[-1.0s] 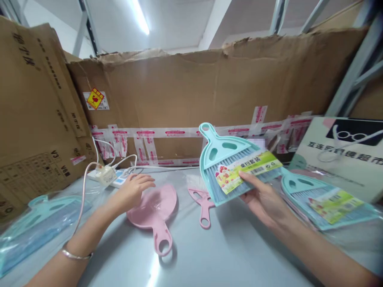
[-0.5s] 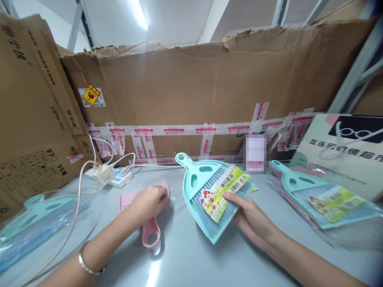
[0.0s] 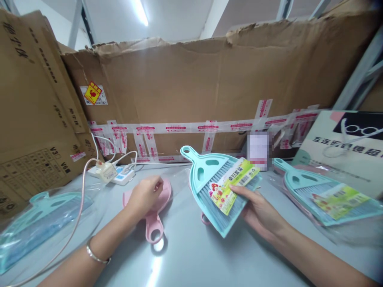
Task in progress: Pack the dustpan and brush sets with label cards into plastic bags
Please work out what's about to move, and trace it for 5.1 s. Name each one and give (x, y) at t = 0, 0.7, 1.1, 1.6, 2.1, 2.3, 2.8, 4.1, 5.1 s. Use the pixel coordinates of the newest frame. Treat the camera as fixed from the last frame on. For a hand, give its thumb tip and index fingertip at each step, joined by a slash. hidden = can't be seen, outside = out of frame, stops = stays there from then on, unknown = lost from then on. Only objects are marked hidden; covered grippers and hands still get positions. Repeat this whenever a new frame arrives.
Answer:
teal dustpan and brush set with label card: (220, 187) (202, 209) (204, 200) (208, 192) (205, 192) (198, 189) (199, 192) (193, 193) (194, 185)
clear plastic bag: (183, 194) (177, 176) (187, 178) (195, 175) (198, 177) (193, 174) (196, 181) (194, 189) (195, 186)
left hand: (159, 186)/(161, 189) (176, 193)/(179, 192) (185, 204)/(189, 204) (176, 195)/(172, 177) (195, 201)/(187, 184) (189, 197)/(182, 181) (187, 197)/(184, 183) (180, 195)/(181, 186) (185, 200)/(186, 186)
right hand: (229, 185)/(224, 174) (210, 203)/(203, 198) (210, 201)/(205, 194) (215, 194)/(211, 185) (213, 196)/(208, 185) (220, 188)/(215, 186) (218, 192)/(213, 183) (214, 193)/(210, 192) (216, 195)/(213, 195)

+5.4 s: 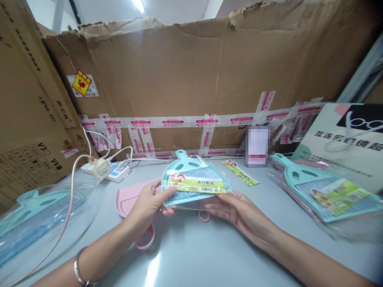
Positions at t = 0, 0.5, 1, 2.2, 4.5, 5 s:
teal dustpan and brush set with label card: (193, 180) (196, 174) (196, 175) (195, 169) (331, 188) (334, 193)
clear plastic bag: (194, 185) (198, 182) (199, 188) (197, 175) (336, 199) (338, 203)
left hand: (179, 187)/(177, 183) (184, 192)/(181, 183) (176, 212)/(178, 176) (175, 195)/(171, 195) (170, 192)/(176, 184) (144, 234)/(167, 229)
right hand: (214, 192)/(209, 194) (215, 192)/(214, 188) (217, 191)/(217, 189) (219, 193)/(235, 163) (340, 186)/(359, 180) unknown

